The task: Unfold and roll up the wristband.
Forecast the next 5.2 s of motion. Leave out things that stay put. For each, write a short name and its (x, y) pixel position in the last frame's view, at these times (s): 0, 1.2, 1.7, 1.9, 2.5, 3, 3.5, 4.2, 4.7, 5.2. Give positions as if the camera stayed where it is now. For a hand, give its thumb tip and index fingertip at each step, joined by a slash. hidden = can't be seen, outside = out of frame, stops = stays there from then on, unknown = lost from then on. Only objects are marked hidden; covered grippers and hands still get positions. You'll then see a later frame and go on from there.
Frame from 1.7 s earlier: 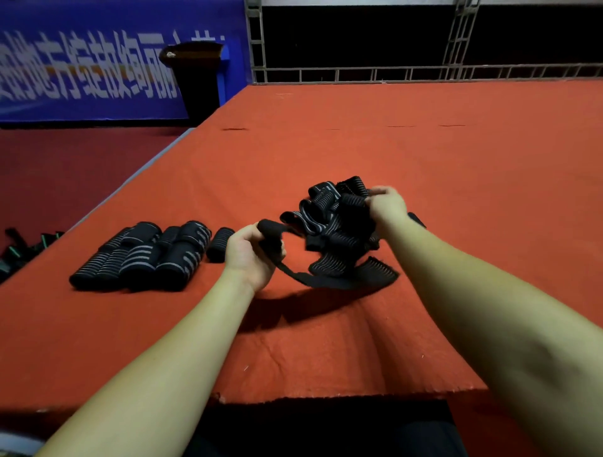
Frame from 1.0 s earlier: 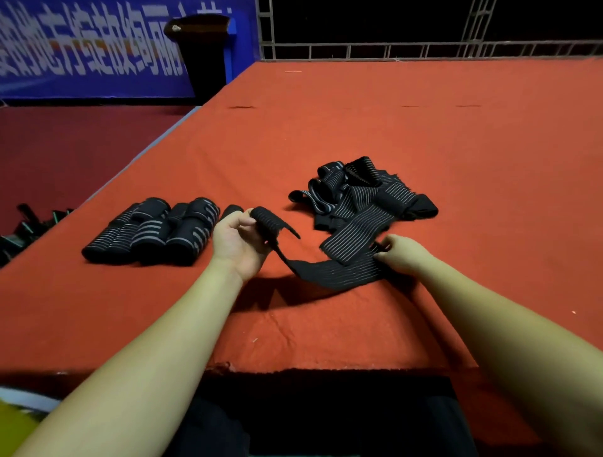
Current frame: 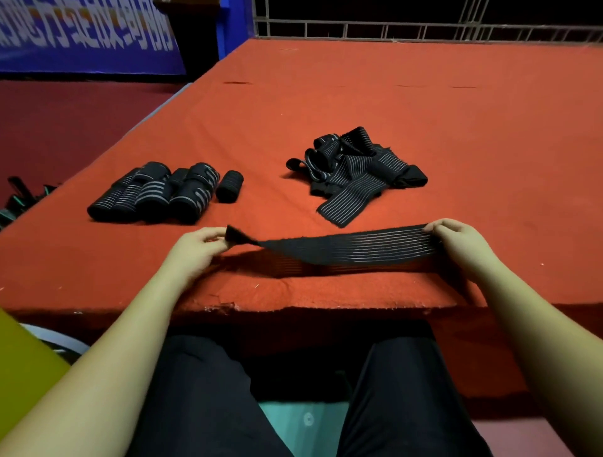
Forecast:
black striped wristband: (334, 249) (334, 267) (341, 274) stops
black striped wristband: (352, 199) (352, 199) (352, 199) (357, 197) (351, 167) (379, 98) (388, 85) (365, 173) (334, 240) (337, 263)
left hand: (233, 241)/(239, 236) (237, 257)/(233, 250) (331, 211)/(324, 202) (337, 209)/(325, 202) (341, 139)/(351, 147) (360, 140)/(365, 124) (331, 164)/(332, 155) (268, 183)/(272, 190) (230, 236)/(229, 228) (235, 251)/(228, 246)
right hand: (438, 231)/(422, 235) (439, 254)/(437, 242) (378, 220)/(379, 208) (358, 220)/(356, 208) (361, 157)/(353, 151) (420, 10)/(408, 5) outside (476, 137)/(466, 136) (443, 220)/(435, 224) (443, 250)/(440, 255)

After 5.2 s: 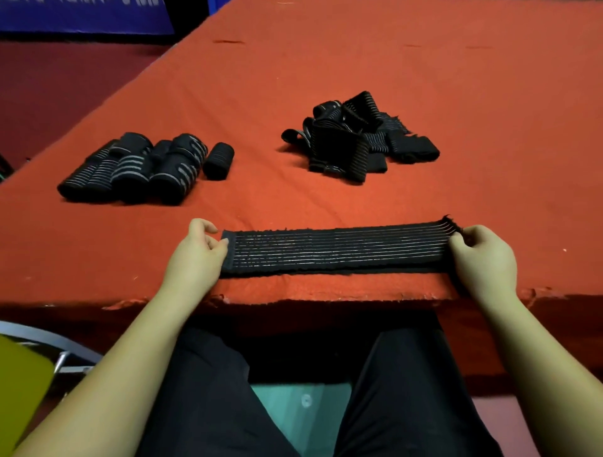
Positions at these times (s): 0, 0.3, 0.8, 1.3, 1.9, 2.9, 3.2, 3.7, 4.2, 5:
black striped wristband: (339, 271) hidden hidden hidden (318, 258) (336, 122) (333, 191) (327, 240) (317, 274) (312, 283)
black striped wristband: (337, 249) (337, 251) (336, 253) (337, 253) (313, 248) (337, 125) (330, 202) (327, 255) (316, 291) (310, 305)
left hand: (224, 237)/(215, 230) (224, 239)/(214, 231) (225, 242)/(214, 228) (226, 239)/(213, 235) (247, 218)/(253, 207) outside (295, 119)/(315, 107) (309, 223)/(319, 206) (291, 265)/(308, 245) (295, 266)/(308, 261)
right hand: (457, 235)/(453, 241) (455, 240)/(458, 246) (455, 245)/(456, 241) (460, 247)/(450, 243) (281, 203)/(275, 174) outside (406, 107)/(373, 124) (351, 218)/(327, 182) (339, 265)/(328, 243) (347, 254)/(335, 269)

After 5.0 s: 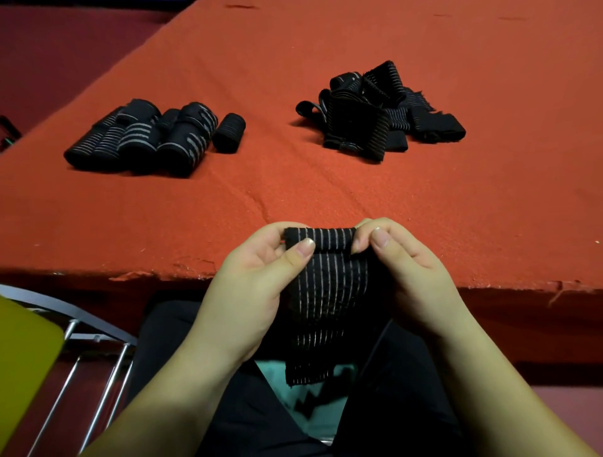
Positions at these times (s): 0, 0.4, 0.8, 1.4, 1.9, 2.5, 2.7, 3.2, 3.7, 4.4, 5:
black striped wristband: (323, 264) (335, 261) (332, 267) (331, 261) (337, 269) (327, 269) (326, 269) (330, 269) (336, 272) (327, 264) (326, 272)
black striped wristband: (323, 285) (337, 282) (332, 287) (333, 281) (341, 289) (328, 292) (327, 289) (335, 292) (338, 291) (327, 284) (325, 292)
left hand: (311, 243)/(324, 238) (313, 249)/(328, 225) (307, 267)/(318, 249) (312, 240)/(328, 243) (316, 255)/(331, 234) (317, 252)/(322, 235) (312, 247)/(324, 246) (313, 252)/(322, 244) (306, 268)/(324, 251) (313, 254)/(321, 241) (300, 274)/(308, 263)
right hand: (370, 231)/(354, 248) (358, 240)/(339, 230) (376, 254)/(353, 240) (362, 238)/(339, 233) (360, 243)/(343, 231) (371, 228)/(361, 261) (363, 232)/(350, 260) (354, 254)/(332, 246) (368, 264)/(355, 248) (351, 248)/(328, 241) (359, 263)/(354, 261)

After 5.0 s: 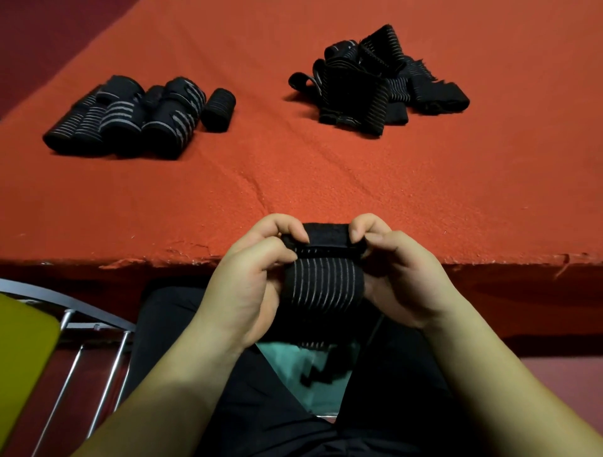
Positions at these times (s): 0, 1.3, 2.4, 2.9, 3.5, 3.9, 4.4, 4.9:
black striped wristband: (324, 273) (340, 270) (326, 265) (325, 275) (332, 281) (325, 281) (325, 280) (325, 275)
left hand: (297, 256)/(305, 243) (316, 249)/(327, 214) (300, 224)/(313, 226) (307, 227)/(322, 226) (313, 241)/(316, 220) (311, 244)/(310, 227) (312, 248)/(309, 215) (316, 247)/(316, 213)
right hand: (360, 242)/(355, 241) (358, 252)/(337, 211) (344, 234)/(328, 209) (348, 223)/(326, 217) (346, 249)/(338, 224) (340, 232)/(322, 222) (330, 235)/(319, 225) (335, 231)/(319, 217)

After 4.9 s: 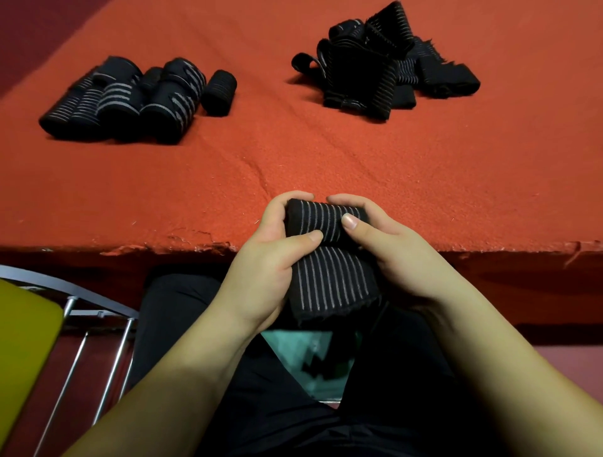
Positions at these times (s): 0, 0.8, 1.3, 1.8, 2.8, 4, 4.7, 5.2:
black striped wristband: (327, 237) (321, 234) (288, 195) (204, 160) (208, 125) (203, 122) stops
black striped wristband: (331, 262) (320, 244) (288, 195) (204, 160) (208, 125) (203, 122) stops
black striped wristband: (364, 82) (364, 82) (364, 82) (364, 82) (364, 82) (364, 80) (349, 57) (359, 133)
left hand: (321, 233)/(321, 198) (309, 208)/(317, 209) (291, 207)/(271, 184) (200, 177)/(181, 154) (193, 140)/(184, 132) (332, 59)/(323, 66) (267, 7)/(256, 18) (253, 135)/(241, 133)
right hand: (341, 216)/(324, 202) (339, 234)/(325, 211) (308, 194)/(315, 190) (201, 146)/(197, 149) (213, 108)/(212, 114) (396, 93)/(400, 87) (432, 81)/(429, 82) (499, 101)/(493, 112)

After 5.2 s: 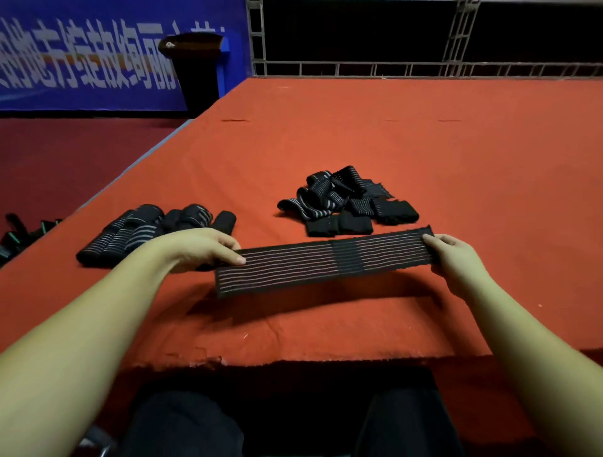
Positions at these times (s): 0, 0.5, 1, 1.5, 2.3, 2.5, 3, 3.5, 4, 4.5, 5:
black striped wristband: (327, 260) (326, 302) (330, 303) stops
black striped wristband: (348, 180) (348, 180) (348, 180) (348, 180) (348, 178) (354, 165) (353, 151) (342, 138) (324, 139) (330, 245) (315, 276)
left hand: (246, 267)/(237, 265) (229, 285)/(223, 285) (230, 290)/(223, 283) (317, 231)/(319, 233) (336, 181)/(339, 183) (334, 159)/(335, 165) (335, 101)/(341, 108) (349, 62)/(359, 67) (312, 146)/(319, 143) (259, 271)/(260, 265) (225, 270)/(222, 272)
right hand: (424, 237)/(422, 244) (431, 288)/(433, 291) (430, 292)/(433, 293) (389, 243)/(389, 248) (359, 182)/(358, 185) (369, 172)/(364, 177) (379, 121)/(375, 136) (372, 54)/(361, 61) (380, 69)/(364, 81) (414, 204)/(404, 203) (412, 255)/(412, 271)

